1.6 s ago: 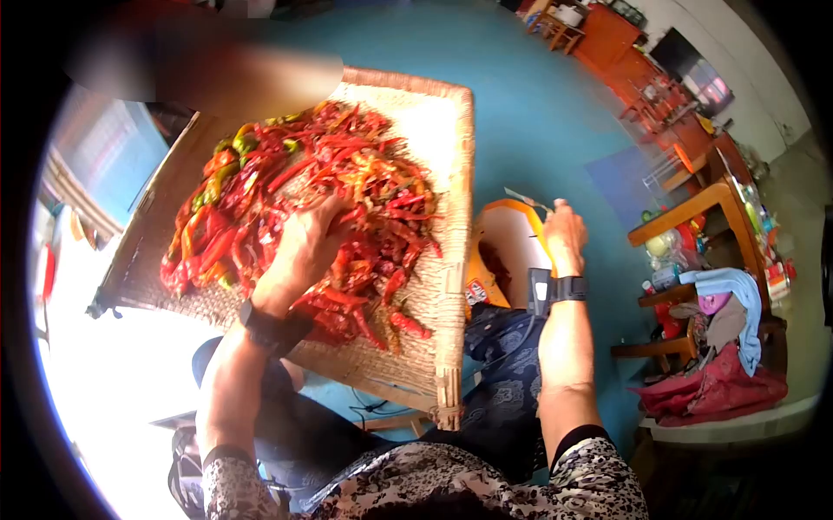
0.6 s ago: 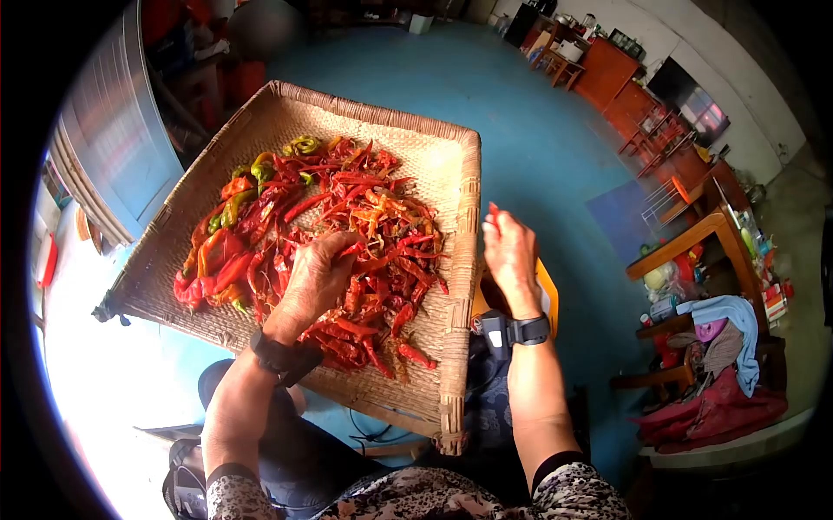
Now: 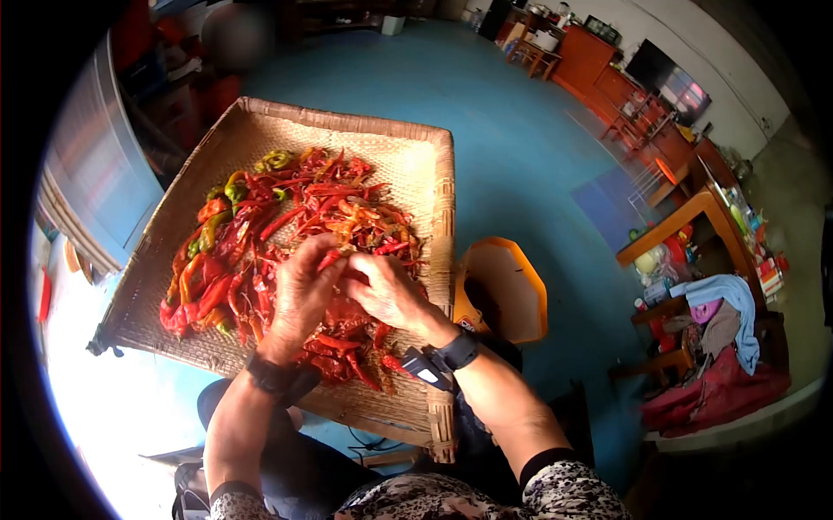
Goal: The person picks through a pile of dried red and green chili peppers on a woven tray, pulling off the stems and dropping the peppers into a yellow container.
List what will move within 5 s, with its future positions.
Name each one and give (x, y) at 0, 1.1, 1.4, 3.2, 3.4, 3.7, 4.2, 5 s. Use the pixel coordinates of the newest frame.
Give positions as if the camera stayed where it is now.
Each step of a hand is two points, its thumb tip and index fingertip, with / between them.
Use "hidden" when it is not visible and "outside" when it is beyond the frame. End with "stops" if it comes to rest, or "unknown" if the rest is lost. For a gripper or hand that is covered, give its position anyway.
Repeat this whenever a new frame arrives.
left hand: (341, 262)/(340, 239) (328, 250)/(337, 240) (324, 252)/(338, 252) (334, 290)/(340, 278) (328, 295)/(330, 284) (308, 284)/(305, 273) (300, 268)/(305, 265) (363, 312)/(354, 275)
right hand: (347, 280)/(350, 274) (334, 299)/(332, 291) (355, 297)/(372, 299) (382, 287)/(374, 261) (366, 292)/(364, 276) (371, 265)/(368, 255) (499, 214)/(504, 202) (459, 215)/(462, 210)

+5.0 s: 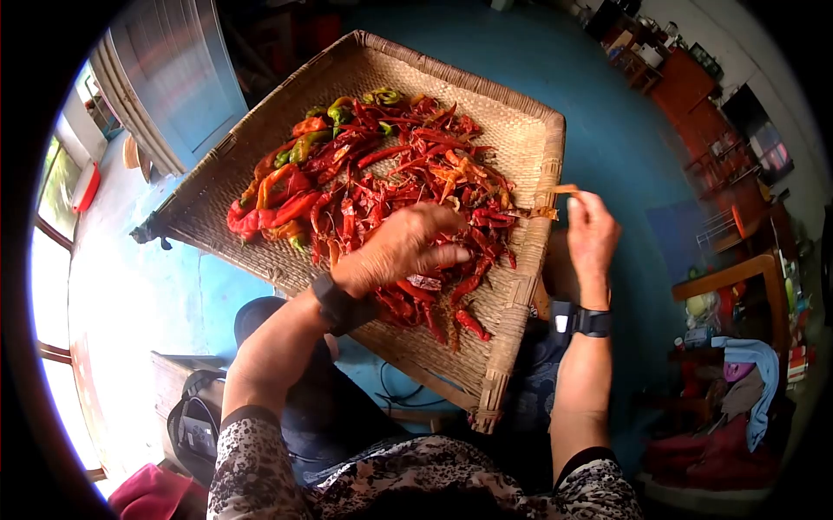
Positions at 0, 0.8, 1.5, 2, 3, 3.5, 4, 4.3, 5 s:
plump red chili pepper: (472, 324) (473, 258) (465, 222) hidden hidden hidden hidden hidden hidden
left hand: (465, 259)/(462, 222) (454, 256)/(455, 244) (463, 232)/(462, 229) (383, 228)/(378, 213) (432, 249)/(439, 227) (417, 262)/(419, 247) (453, 254)/(447, 242) (462, 265)/(460, 245) (450, 231)/(446, 224)
right hand: (572, 196)/(575, 192) (521, 213)/(521, 208) (471, 213)/(472, 208) (581, 214)/(589, 202) (592, 216)/(598, 211) (464, 146)/(471, 135) (452, 162)/(459, 162) (450, 194)/(457, 192) (481, 196)/(474, 186)

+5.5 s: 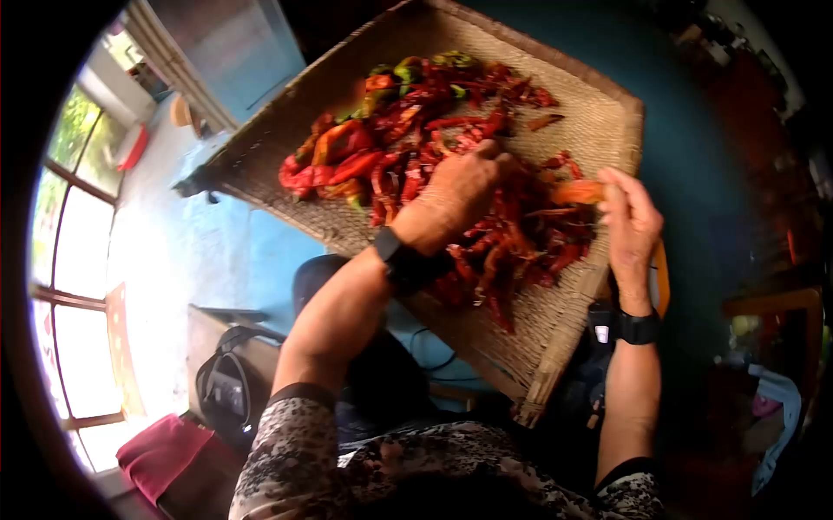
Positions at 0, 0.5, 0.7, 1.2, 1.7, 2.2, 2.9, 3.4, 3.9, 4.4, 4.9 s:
orange dried chili pepper: (578, 194) (674, 194) (675, 251) hidden hidden hidden hidden hidden hidden hidden hidden
long orange-red chili pepper: hidden hidden hidden hidden (548, 156) (565, 171) (685, 242) hidden hidden hidden hidden
pointed red chili pepper: hidden hidden hidden hidden hidden hidden hidden hidden hidden (534, 177) (657, 177)
left hand: (489, 176)/(511, 161) (471, 158)/(483, 135) (469, 163)/(477, 144) (515, 175)/(512, 147) (500, 180)/(497, 151) (522, 185)/(523, 167) (504, 177)/(511, 155) (505, 195)/(501, 187) (493, 190)/(496, 171) (521, 183)/(523, 172) (519, 214)/(517, 202)
right hand: (619, 181)/(612, 162) (717, 211)/(713, 194) (702, 223)/(707, 213) (560, 197)/(550, 181) (663, 202)/(665, 194) (638, 205)/(643, 194) (681, 234)/(686, 237) (532, 229)/(546, 211) (619, 202)/(621, 192) (567, 199)/(576, 182) (662, 177)/(653, 185)

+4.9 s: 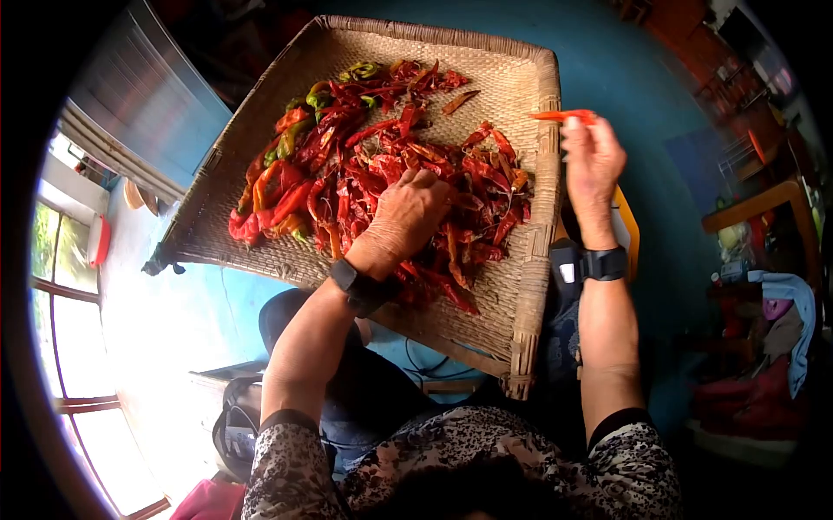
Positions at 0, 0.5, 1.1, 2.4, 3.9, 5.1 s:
left hand: (445, 199)/(441, 188) (440, 199)/(441, 192) (426, 160)/(423, 156) (459, 206)/(469, 190) (444, 175)/(452, 155) (427, 237)/(442, 234)
right hand: (572, 115)/(567, 126) (556, 163)/(547, 144) (587, 133)/(588, 131) (537, 149)/(539, 139) (488, 150)/(491, 145) (513, 147)/(508, 138)

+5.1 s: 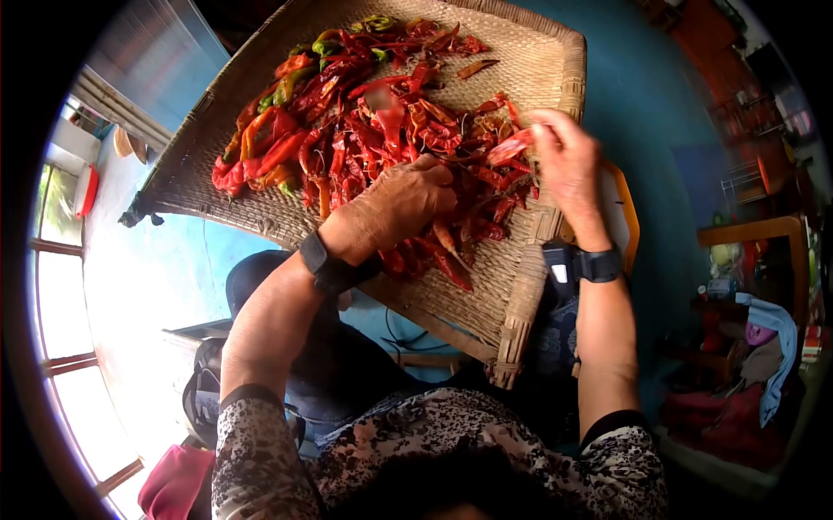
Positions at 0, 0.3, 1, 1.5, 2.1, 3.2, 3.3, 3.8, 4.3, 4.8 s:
wide red dried chili pepper: (512, 146) (570, 153) hidden hidden hidden hidden hidden hidden hidden hidden
pale yellow chili pepper: hidden (478, 146) (496, 141) (627, 129) hidden hidden hidden hidden hidden hidden
left hand: (427, 204)/(443, 202) (457, 165)/(454, 158) (486, 167)/(480, 157) (447, 109)/(441, 83) (469, 151)/(475, 139) (447, 125)/(448, 116) (448, 124)/(449, 115) (455, 132)/(458, 122) (432, 117)/(439, 109) (439, 107)/(445, 96)
right hand: (535, 122)/(531, 111) (598, 139)/(588, 131) (589, 149)/(593, 138) (613, 132)/(622, 136) (518, 155)/(516, 129) (621, 153)/(624, 152) (620, 158)/(625, 154) (480, 144)/(488, 136) (609, 139)/(612, 139) (458, 142)/(466, 131)

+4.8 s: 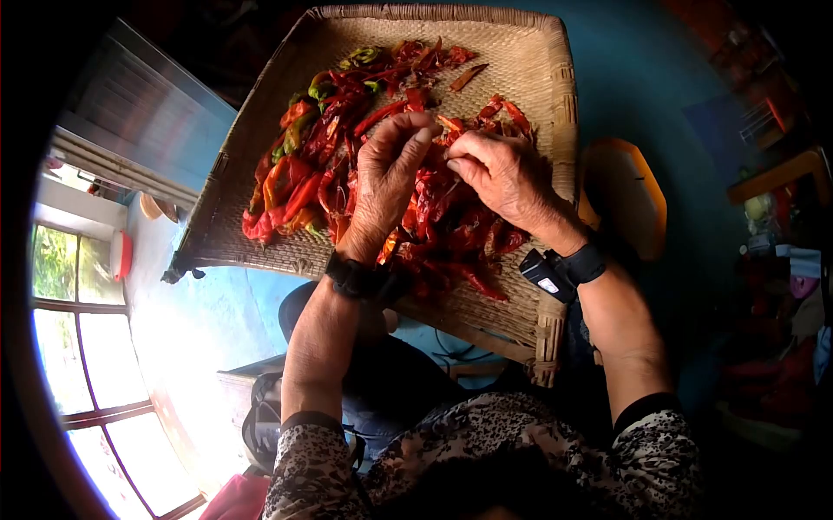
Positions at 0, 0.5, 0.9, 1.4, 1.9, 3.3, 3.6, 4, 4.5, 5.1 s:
curved red chili pepper: hidden hidden hidden hidden (451, 161) (585, 123) hidden hidden hidden hidden
left hand: (426, 130)/(431, 117) (445, 196)/(443, 178) (441, 151)/(446, 150) (430, 142)/(432, 139) (442, 150)/(451, 143) (412, 136)/(424, 118) (424, 133)/(437, 116) (423, 129)/(427, 110) (417, 179)/(419, 160) (447, 167)/(447, 150)
right hand: (452, 158)/(458, 146) (617, 111)/(613, 110) (474, 166)/(476, 140) (493, 164)/(491, 154) (454, 171)/(446, 165) (598, 111)/(601, 111) (548, 126)/(554, 107) (456, 172)/(472, 178) (622, 122)/(629, 117) (458, 157)/(464, 148)

